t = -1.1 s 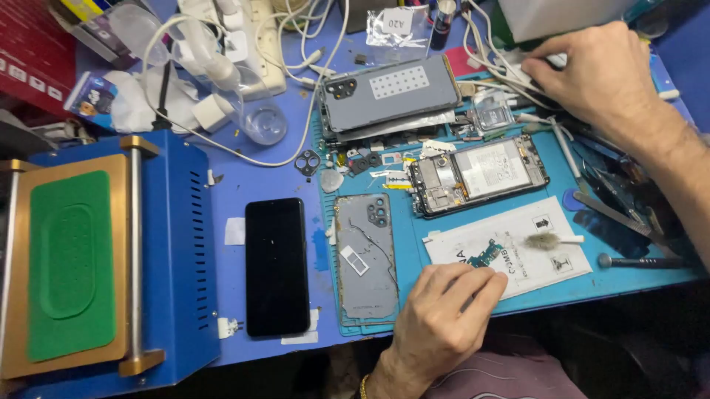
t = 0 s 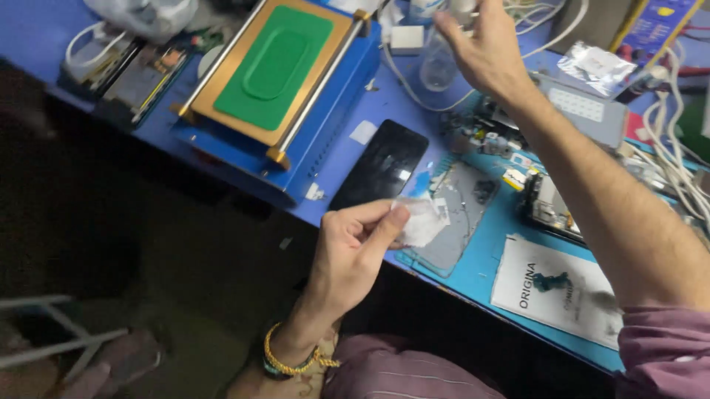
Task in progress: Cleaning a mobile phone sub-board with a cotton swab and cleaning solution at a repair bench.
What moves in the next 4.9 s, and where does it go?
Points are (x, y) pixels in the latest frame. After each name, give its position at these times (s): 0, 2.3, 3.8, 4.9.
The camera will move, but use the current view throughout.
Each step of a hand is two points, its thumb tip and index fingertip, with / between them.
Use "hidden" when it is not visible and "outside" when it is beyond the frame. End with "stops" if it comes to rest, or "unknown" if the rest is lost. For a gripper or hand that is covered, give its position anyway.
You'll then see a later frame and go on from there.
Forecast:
white cleaning cloth: (419, 222) (482, 320) (576, 317) (611, 284)
left hand: (406, 212)/(424, 218) (480, 312)/(476, 324) (565, 263)/(578, 260) (573, 269)/(586, 272)

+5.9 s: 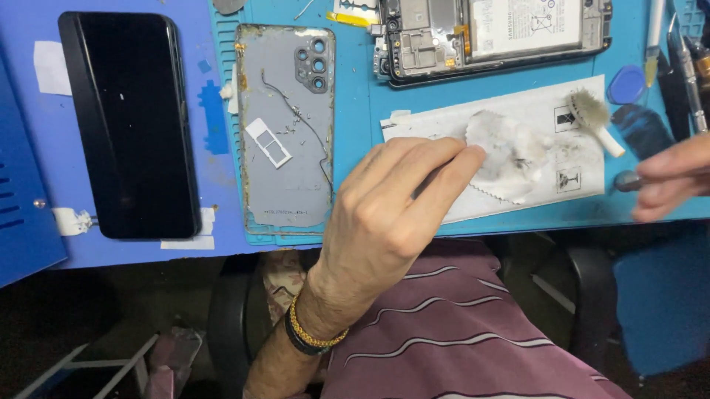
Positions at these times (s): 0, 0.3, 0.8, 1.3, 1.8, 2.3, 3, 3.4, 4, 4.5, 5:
white cleaning cloth: (508, 157) (504, 156) (504, 165) (499, 165) (495, 164) (495, 166) (487, 167) (494, 165) (489, 165) (489, 167) (501, 167)
metal tweezers: (634, 130) (604, 140) (591, 148) (583, 160) (557, 162) (553, 164) (543, 167) (551, 163) (533, 164) (537, 160) (563, 158)
left hand: (455, 156)/(474, 157) (456, 149)/(476, 145) (456, 140)/(482, 117) (449, 144)/(475, 118) (456, 142)/(453, 120) (459, 148)/(451, 120) (450, 145)/(449, 121) (445, 147)/(456, 120) (444, 147)/(453, 124) (445, 150)/(454, 138) (455, 149)/(454, 135)

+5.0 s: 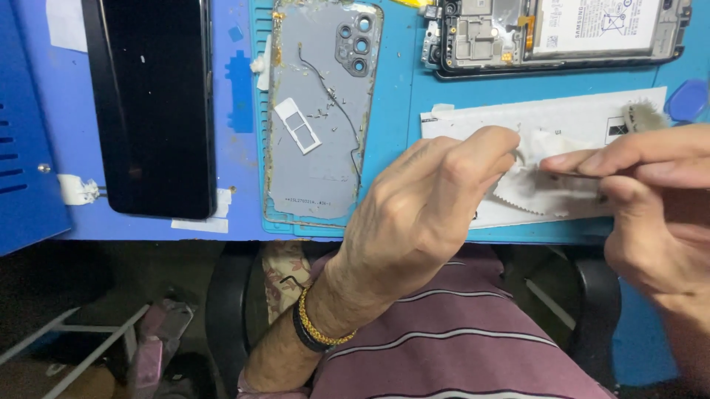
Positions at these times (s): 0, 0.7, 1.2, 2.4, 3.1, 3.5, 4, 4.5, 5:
white cleaning cloth: (544, 180) (540, 178) (536, 180) (534, 180) (533, 183) (530, 187) (532, 187) (529, 192) (535, 184)
metal tweezers: (605, 175) (599, 172) (590, 175) (589, 178) (581, 180) (575, 181) (579, 182) (575, 184) (584, 174)
left hand: (499, 156)/(512, 143) (496, 157)/(514, 145) (484, 152)/(514, 144) (473, 155)/(513, 144) (478, 156)/(513, 143) (477, 162)/(511, 142) (493, 163)/(517, 154) (488, 165)/(517, 158) (486, 162)/(519, 153)
right hand: (626, 159)/(599, 176) (590, 154)/(593, 176) (568, 166)/(581, 182) (564, 166)/(561, 179) (563, 180)/(592, 174) (559, 175)/(569, 184) (557, 184)/(568, 191) (557, 178)/(576, 191) (564, 168)/(569, 172)

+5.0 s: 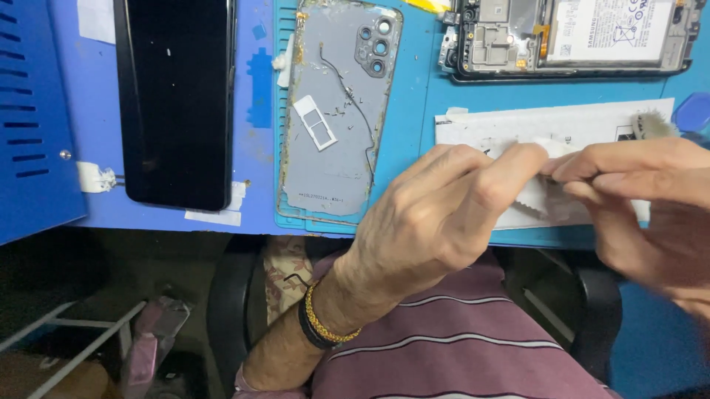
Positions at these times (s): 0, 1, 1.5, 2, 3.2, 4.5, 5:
white cleaning cloth: (547, 186) (545, 187) (547, 184) (550, 178) (603, 209) outside outside
metal tweezers: (592, 181) (593, 183) (590, 184) (625, 168) hidden (613, 159) (596, 161)
left hand: (499, 164)/(533, 156) (500, 165)/(530, 154) (502, 167)/(530, 155) (485, 162)/(517, 147) (493, 163)/(523, 170) (470, 377)/(477, 324) outside/(217, 315)
right hand: (573, 174)/(577, 178) (564, 172)/(561, 186) (572, 182)/(573, 189) (659, 211)/(622, 177) (642, 193)/(641, 178) (608, 179)/(626, 134) unknown

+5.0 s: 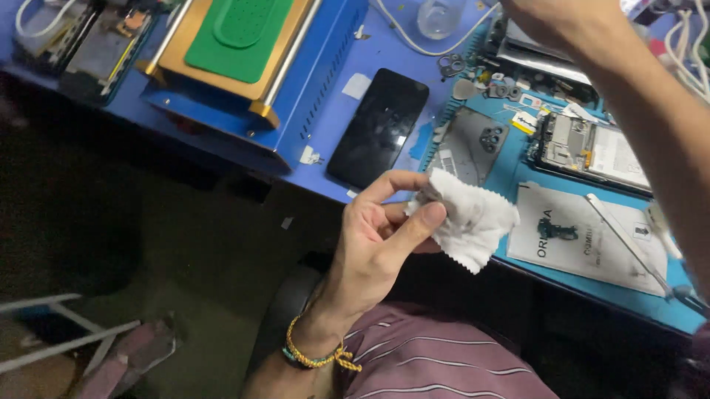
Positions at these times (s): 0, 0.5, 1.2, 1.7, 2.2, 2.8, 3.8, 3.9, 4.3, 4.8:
white cleaning cloth: (468, 219) (365, 214) (331, 297) (391, 262) (482, 205) (642, 291) (611, 246) (608, 222) (625, 203) (638, 194)
clear spray bottle: hidden (462, 131) (445, 319) hidden hidden hidden hidden hidden hidden hidden
small green phone sub-board: (557, 231) (557, 231) (557, 231) (557, 231) (557, 231) (571, 231) (580, 239) hidden hidden hidden
left hand: (438, 213)/(437, 191) (362, 213)/(386, 205) (345, 295)/(374, 262) (394, 256)/(405, 242) (483, 235)/(485, 228) (580, 228)/(583, 210) (579, 207)/(595, 208) (570, 205)/(600, 200) (592, 205)/(594, 217) (582, 208)/(589, 218)

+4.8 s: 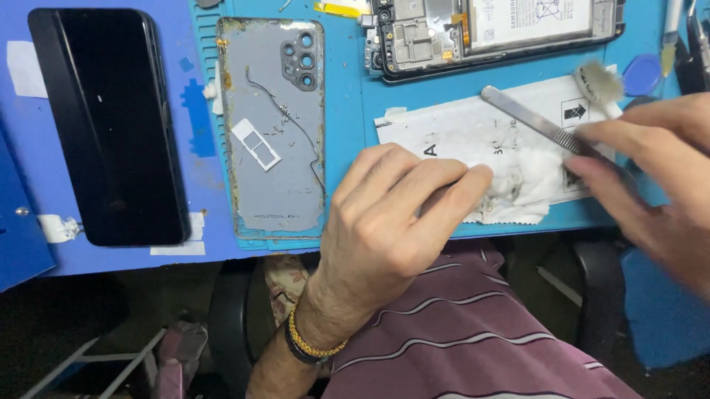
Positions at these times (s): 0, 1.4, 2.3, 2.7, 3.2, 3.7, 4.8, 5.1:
white cleaning cloth: (521, 186) (504, 196) (501, 200) (509, 211) (517, 209) (516, 207) (512, 209) (509, 207)
metal tweezers: (549, 130) (565, 175) (552, 182) (541, 182) (566, 176) (560, 173) (558, 175) (554, 173)
left hand: (460, 164)/(476, 177) (450, 142)/(481, 123) (450, 142)/(478, 123) (472, 166)/(474, 136) (482, 161)/(476, 132) stops
right hand: (574, 166)/(588, 131) (547, 159)/(552, 180) (536, 189)/(547, 186) (541, 192)/(526, 192) (573, 179)/(543, 186) (555, 173)/(554, 212) (538, 176)/(532, 210) (540, 176)/(538, 212)

